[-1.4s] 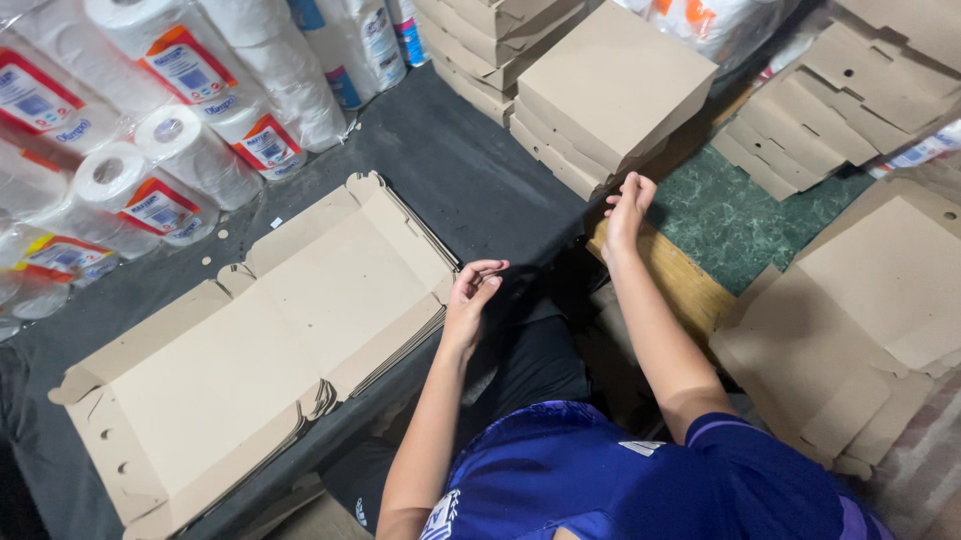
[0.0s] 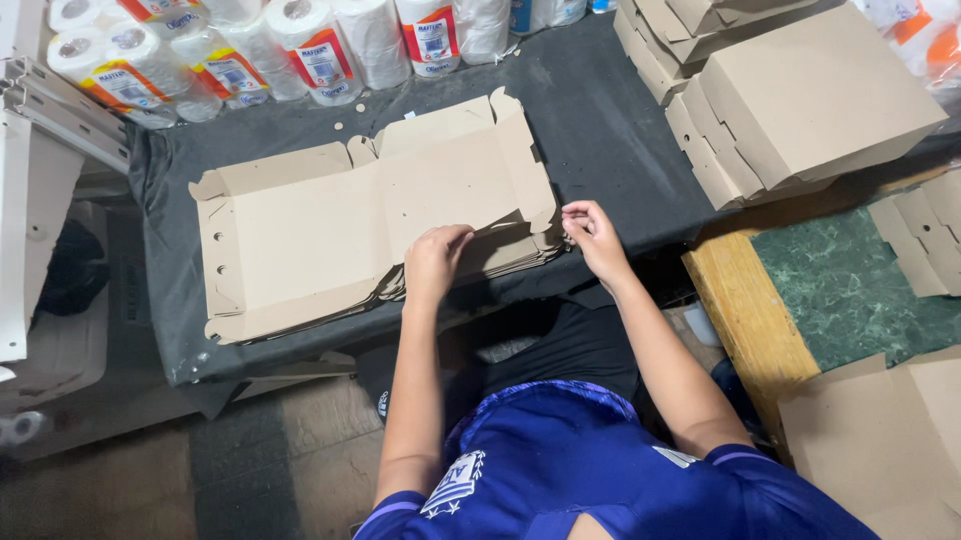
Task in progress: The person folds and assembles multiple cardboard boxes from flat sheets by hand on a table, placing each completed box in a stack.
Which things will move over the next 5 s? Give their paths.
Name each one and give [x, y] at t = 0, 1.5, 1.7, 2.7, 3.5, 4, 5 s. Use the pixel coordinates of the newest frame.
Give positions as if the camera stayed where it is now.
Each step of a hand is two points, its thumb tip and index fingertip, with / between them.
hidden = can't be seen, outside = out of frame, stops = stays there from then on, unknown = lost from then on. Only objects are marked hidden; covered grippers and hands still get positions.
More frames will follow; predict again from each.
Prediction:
brown cardboard pizza box: [378, 213] [375, 214] [363, 214] [413, 235] [434, 229] [435, 227] [452, 197]
left hand: [471, 237]/[474, 234] [410, 265]/[418, 259] [387, 257]/[398, 254] [444, 285]/[455, 286] [445, 284]/[457, 282] [451, 285]/[460, 282] [482, 241]/[490, 233]
right hand: [564, 222]/[562, 210] [502, 205]/[518, 177] [501, 205]/[516, 175] [572, 145]/[570, 124] [565, 146]/[559, 148] [562, 148]/[559, 147] [501, 250]/[495, 230]

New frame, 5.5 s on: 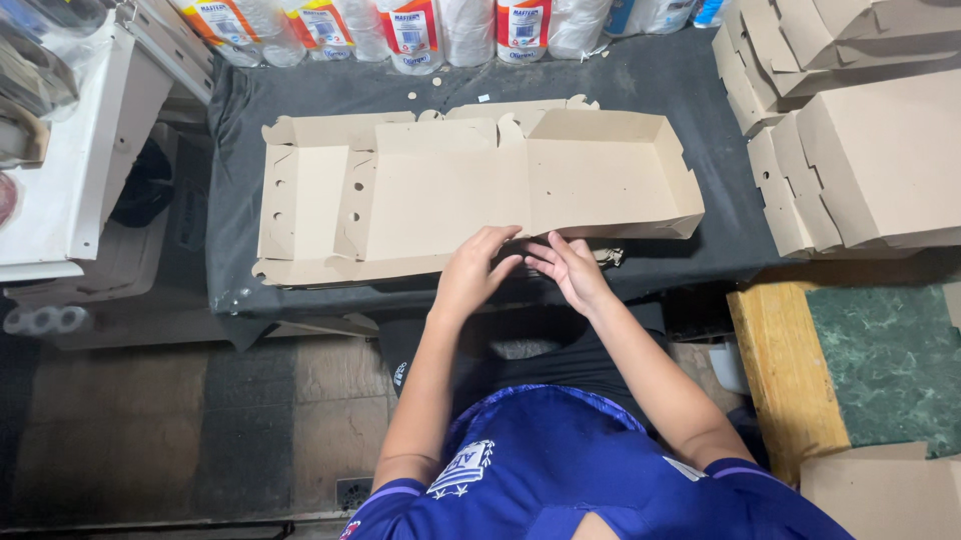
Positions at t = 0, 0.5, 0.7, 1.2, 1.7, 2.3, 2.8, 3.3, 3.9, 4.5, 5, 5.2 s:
brown cardboard pizza box: [522, 187] [526, 178] [527, 181] [536, 181] [537, 173] [547, 167] [532, 180] [541, 186] [545, 183] stops
left hand: [518, 259]/[523, 233] [472, 253]/[474, 252] [477, 246]/[479, 246] [496, 235]/[505, 226] [517, 227]/[521, 222] [548, 219]/[548, 213] [479, 193]/[439, 178] [510, 200]/[487, 187] [532, 224]/[517, 212] [547, 239]/[530, 220] [537, 226]/[507, 208] [530, 223]/[504, 212]
right hand: [548, 235]/[544, 231] [545, 214]/[547, 209] [541, 213]/[529, 217] [555, 210]/[549, 212] [533, 226]/[553, 211] [550, 224]/[551, 222] [548, 234]/[540, 239] [544, 253]/[515, 268] [546, 240]/[534, 238] [548, 210]/[533, 200] [543, 230]/[531, 212] [537, 228]/[528, 207]

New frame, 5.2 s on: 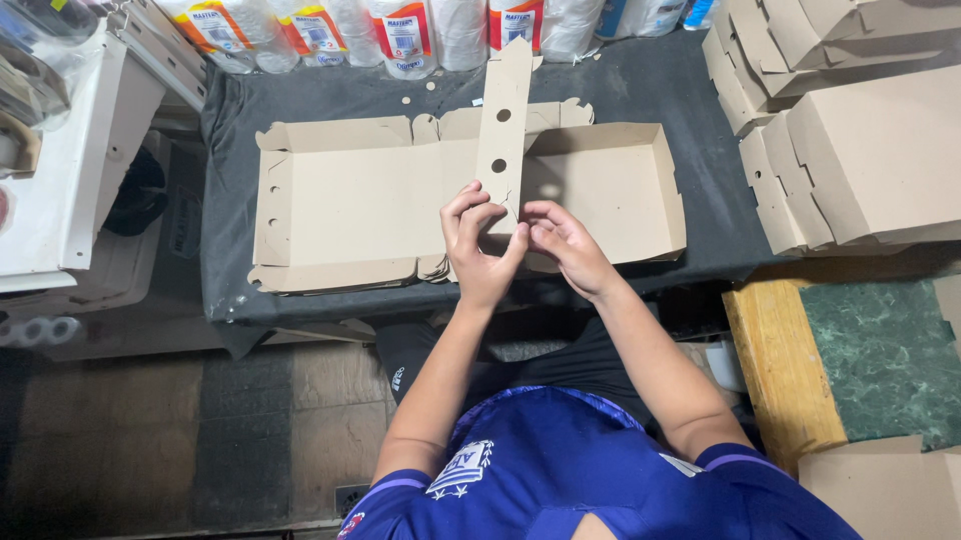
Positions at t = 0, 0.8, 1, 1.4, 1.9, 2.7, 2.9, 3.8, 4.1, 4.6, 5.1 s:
brown cardboard pizza box: [544, 180] [599, 201] [600, 201] [600, 200] [607, 199] [558, 228] [549, 232] [553, 236] [557, 236] [551, 230] [530, 232]
left hand: [526, 222]/[501, 211] [529, 235]/[522, 220] [531, 231]/[521, 220] [523, 220]/[495, 207] [528, 224]/[499, 200] [481, 205]/[462, 177] [465, 198]/[452, 165] [496, 213]/[485, 188] [505, 216]/[494, 193] [478, 210]/[469, 188] [424, 210]/[406, 187]
right hand: [534, 227]/[524, 207] [549, 182]/[537, 191] [551, 182]/[536, 189] [544, 189]/[532, 197] [553, 183]/[544, 198] [672, 82]/[661, 53] [655, 77]/[643, 53] [613, 108]/[629, 106] [611, 115]/[628, 117] [624, 123]/[626, 122] [575, 198]/[580, 174]

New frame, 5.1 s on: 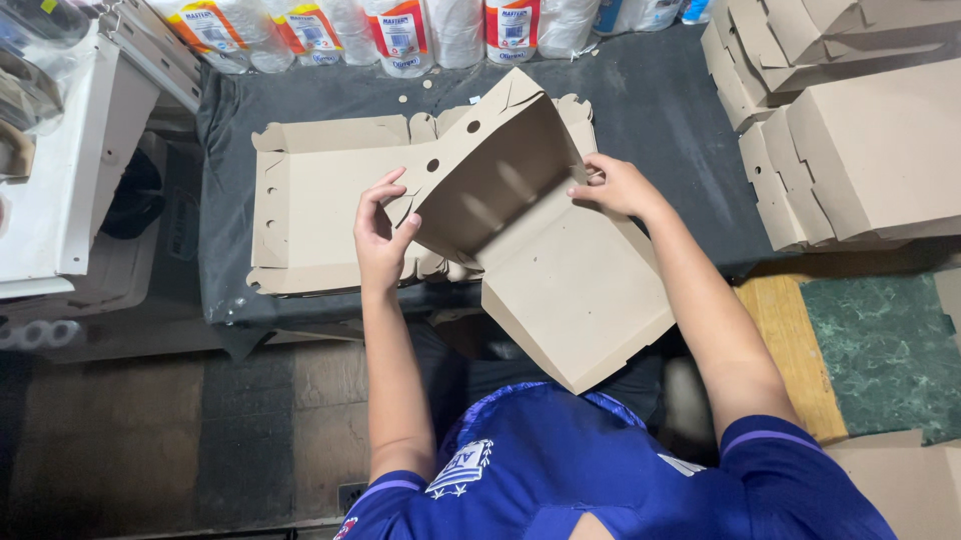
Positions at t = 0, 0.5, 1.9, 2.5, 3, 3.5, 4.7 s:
brown cardboard pizza box: [529, 233] [513, 210] [530, 213] [535, 211] [532, 212] [535, 213] [547, 185]
left hand: [422, 213]/[403, 190] [377, 213]/[356, 193] [372, 215]/[365, 176] [371, 199]/[371, 176] [396, 205]/[374, 177] [414, 207]/[384, 178] [465, 193]/[415, 171]
right hand: [573, 198]/[579, 173] [586, 154]/[583, 134] [576, 146]/[548, 130] [576, 153]/[555, 137] [573, 141]/[574, 112] [574, 137]/[568, 96] [672, 211]/[643, 196]

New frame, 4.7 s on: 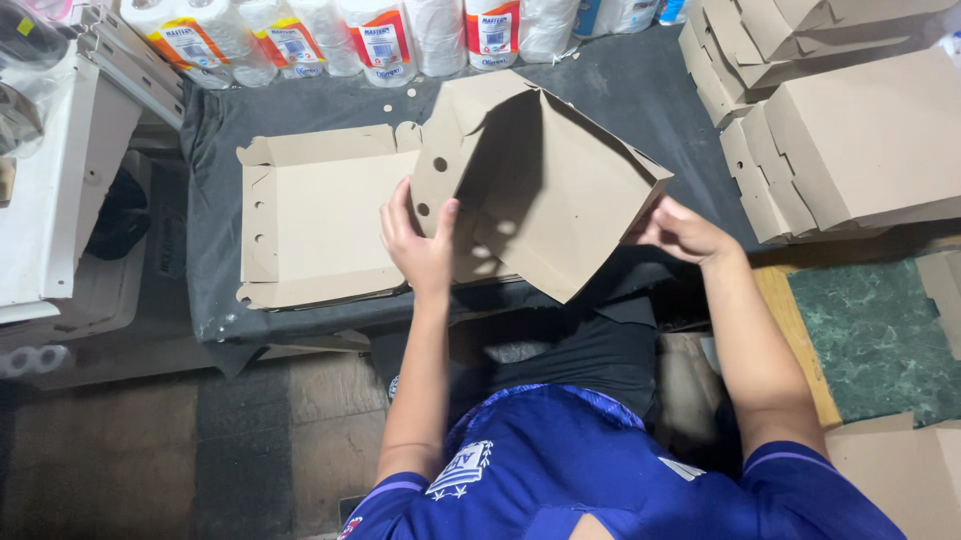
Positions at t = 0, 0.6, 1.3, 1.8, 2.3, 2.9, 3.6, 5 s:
brown cardboard pizza box: [533, 187] [555, 178] [567, 175] [555, 171] [507, 128] [633, 145] [921, 146] [930, 121]
left hand: [451, 199]/[401, 179] [563, 242]/[532, 200] [536, 244]/[530, 213] [549, 257]/[534, 217] [487, 232]/[443, 205] [583, 267]/[554, 241] [662, 319]/[668, 287] [569, 270]/[568, 249]
right hand: [657, 209]/[629, 195] [605, 223]/[594, 197] [615, 210]/[596, 202] [591, 224]/[585, 203] [567, 256]/[551, 251] [627, 252]/[637, 227] [910, 214]/[920, 231] [801, 202]/[818, 201]

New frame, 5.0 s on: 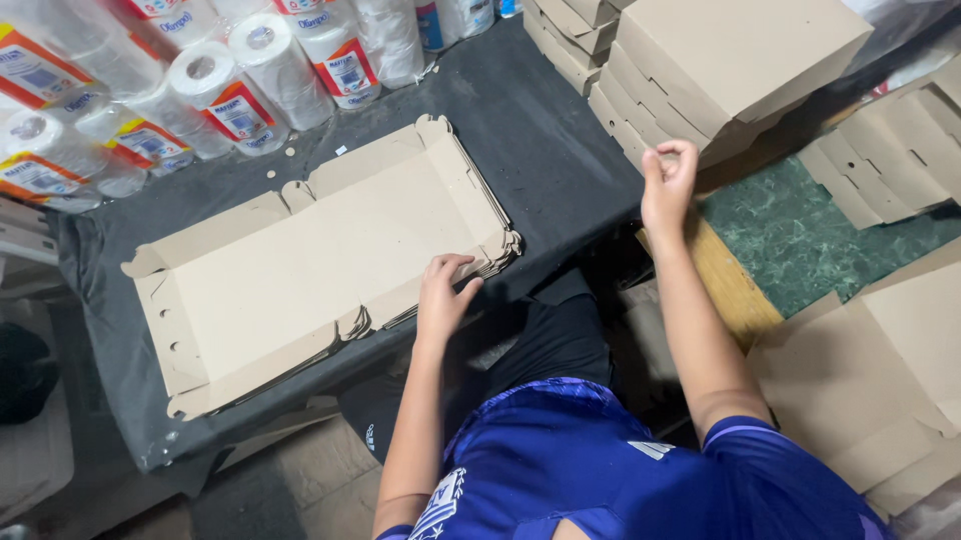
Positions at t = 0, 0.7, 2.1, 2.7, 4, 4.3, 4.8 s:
brown cardboard pizza box blank: [327, 258] [327, 258] [327, 258] [322, 256] [321, 260] [323, 265] [334, 279]
left hand: [481, 279]/[474, 260] [437, 297]/[428, 269] [457, 280]/[461, 259] [442, 248]/[442, 249] [411, 276]/[412, 271] [414, 289]/[415, 284] [417, 320]/[417, 314]
right hand: [657, 150]/[670, 145] [500, 234]/[498, 229] [493, 253]/[489, 221] [503, 227]/[492, 208] [448, 245]/[454, 192] [448, 212]/[448, 181] [452, 148]/[438, 137]

